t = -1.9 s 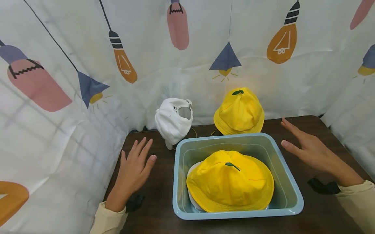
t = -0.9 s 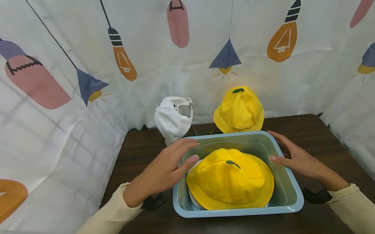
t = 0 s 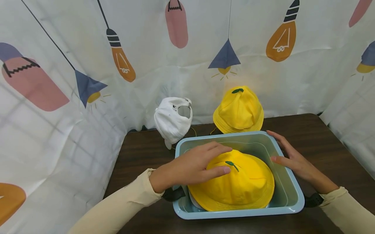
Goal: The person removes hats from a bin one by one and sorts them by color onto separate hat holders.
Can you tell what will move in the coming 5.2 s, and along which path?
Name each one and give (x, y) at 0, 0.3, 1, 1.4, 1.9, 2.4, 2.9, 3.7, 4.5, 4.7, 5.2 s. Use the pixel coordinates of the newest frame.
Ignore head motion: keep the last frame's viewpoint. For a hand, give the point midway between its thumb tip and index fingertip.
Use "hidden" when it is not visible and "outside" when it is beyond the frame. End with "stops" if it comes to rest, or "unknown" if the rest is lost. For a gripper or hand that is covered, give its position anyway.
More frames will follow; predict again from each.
yellow bucket hat with green sprout: (231, 181) (231, 181) (231, 181) (232, 181) (232, 181) (233, 181) (232, 180) (232, 173) (233, 160) (233, 154) (234, 131)
left hand: (226, 162) (229, 168) (226, 170) (227, 169) (227, 170) (227, 171) (225, 164) (222, 145) (213, 125) (212, 117) (213, 95)

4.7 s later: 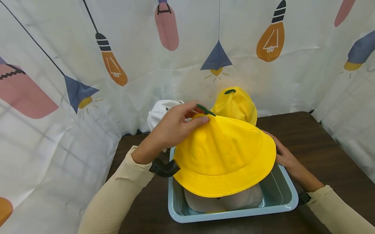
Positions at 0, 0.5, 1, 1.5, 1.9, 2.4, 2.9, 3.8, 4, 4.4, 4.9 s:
yellow bucket hat with green sprout: (225, 155) (225, 132) (227, 115) (230, 102) (233, 94) (234, 81) (235, 81) (237, 93) (237, 97) (237, 104) (238, 103)
left hand: (203, 119) (203, 96) (206, 77) (210, 64) (212, 56) (212, 43) (217, 45) (223, 63) (224, 68) (227, 75) (226, 75)

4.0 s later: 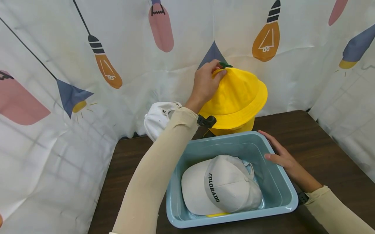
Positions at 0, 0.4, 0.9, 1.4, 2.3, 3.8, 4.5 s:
yellow bucket hat with green sprout: (234, 98) (234, 104) (235, 104) (237, 108) (236, 111) (233, 111) (233, 112)
left hand: (220, 69) (223, 76) (222, 76) (228, 81) (227, 91) (214, 90) (210, 110)
right hand: (260, 143) (260, 143) (260, 143) (260, 143) (260, 143) (260, 139) (253, 107)

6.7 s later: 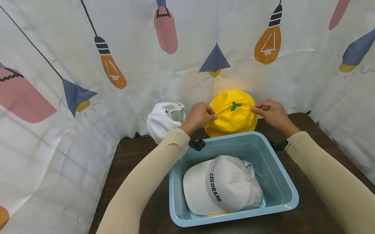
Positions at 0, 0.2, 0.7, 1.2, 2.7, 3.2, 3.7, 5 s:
white Colorado baseball cap: (223, 186) (223, 186) (223, 186) (223, 186) (223, 186) (224, 188) (226, 187) (234, 175)
left hand: (211, 117) (212, 116) (211, 112) (224, 145) (236, 175) (237, 175) (236, 173) (222, 154)
right hand: (248, 109) (248, 108) (259, 107) (264, 133) (264, 150) stops

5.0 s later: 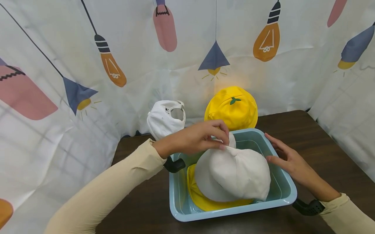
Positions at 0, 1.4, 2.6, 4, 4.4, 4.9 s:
white Colorado baseball cap: (233, 171) (199, 120) (147, 103) (147, 107) (149, 108) (154, 117)
left hand: (221, 150) (163, 92) (105, 73) (111, 84) (116, 86) (124, 98)

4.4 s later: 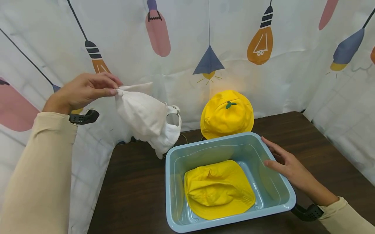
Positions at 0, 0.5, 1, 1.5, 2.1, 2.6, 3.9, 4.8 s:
white Colorado baseball cap: (144, 114) (149, 123) (153, 125) (154, 126) (158, 127) (157, 127) stops
left hand: (109, 92) (117, 105) (124, 110) (132, 112) (135, 114) (130, 111) (127, 129) (129, 132)
right hand: (260, 150) (260, 151) (260, 151) (260, 151) (260, 151) (260, 151) (172, 102) (148, 107)

